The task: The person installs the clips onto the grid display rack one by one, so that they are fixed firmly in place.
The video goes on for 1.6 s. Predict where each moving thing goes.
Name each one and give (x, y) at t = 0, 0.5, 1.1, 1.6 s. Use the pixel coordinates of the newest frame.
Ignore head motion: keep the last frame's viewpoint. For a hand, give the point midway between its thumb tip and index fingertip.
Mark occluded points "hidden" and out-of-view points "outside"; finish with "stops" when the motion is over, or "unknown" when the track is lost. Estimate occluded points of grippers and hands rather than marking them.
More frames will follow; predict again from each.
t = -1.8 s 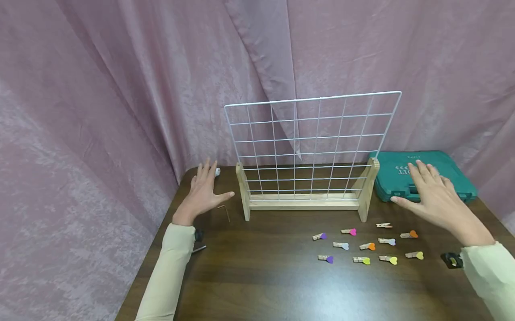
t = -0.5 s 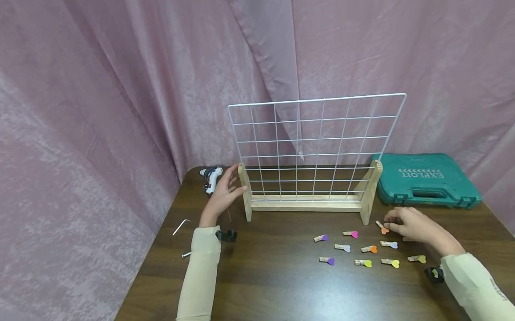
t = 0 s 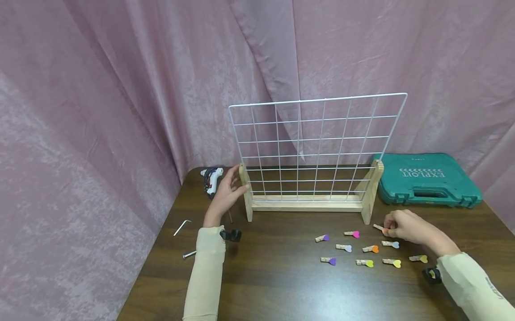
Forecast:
orange heart clip: (381, 229) (387, 220) (385, 202) (368, 173)
right hand: (381, 231) (387, 223) (387, 203) (372, 174)

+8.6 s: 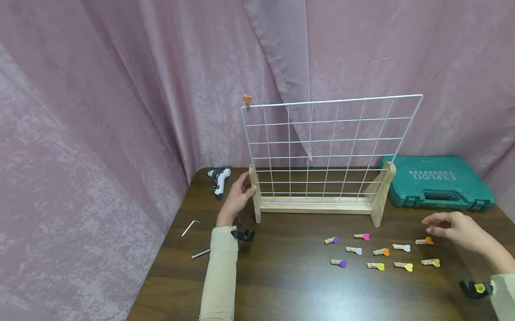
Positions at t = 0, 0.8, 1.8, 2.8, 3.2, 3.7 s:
orange heart clip: (425, 241) (424, 242) (424, 243) (398, 206) (375, 187) (347, 162)
right hand: (420, 225) (422, 242) (424, 246) (397, 204) (374, 185) (345, 159)

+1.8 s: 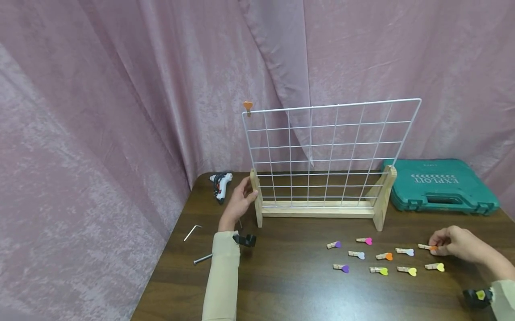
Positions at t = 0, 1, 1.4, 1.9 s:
orange heart clip: (427, 247) (399, 209) (376, 190) (347, 165)
right hand: (427, 250) (398, 208) (375, 188) (345, 163)

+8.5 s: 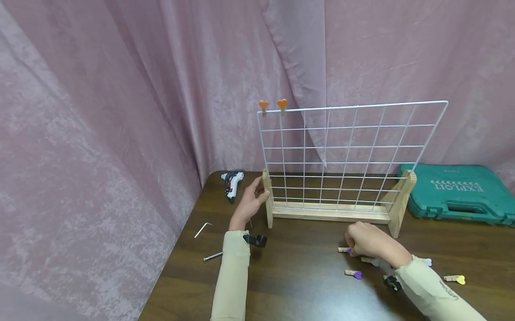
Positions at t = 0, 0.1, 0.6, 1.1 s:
purple heart clip: (346, 251) (345, 249) (336, 235) (330, 215)
right hand: (349, 250) (349, 249) (337, 235) (330, 213)

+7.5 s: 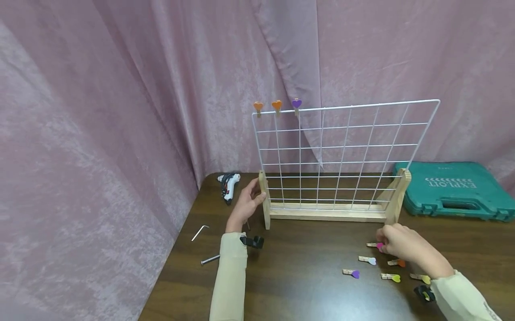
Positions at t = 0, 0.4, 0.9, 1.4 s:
pink heart clip: (375, 245) (376, 246) (368, 246) (359, 220)
right hand: (376, 247) (380, 247) (371, 246) (359, 222)

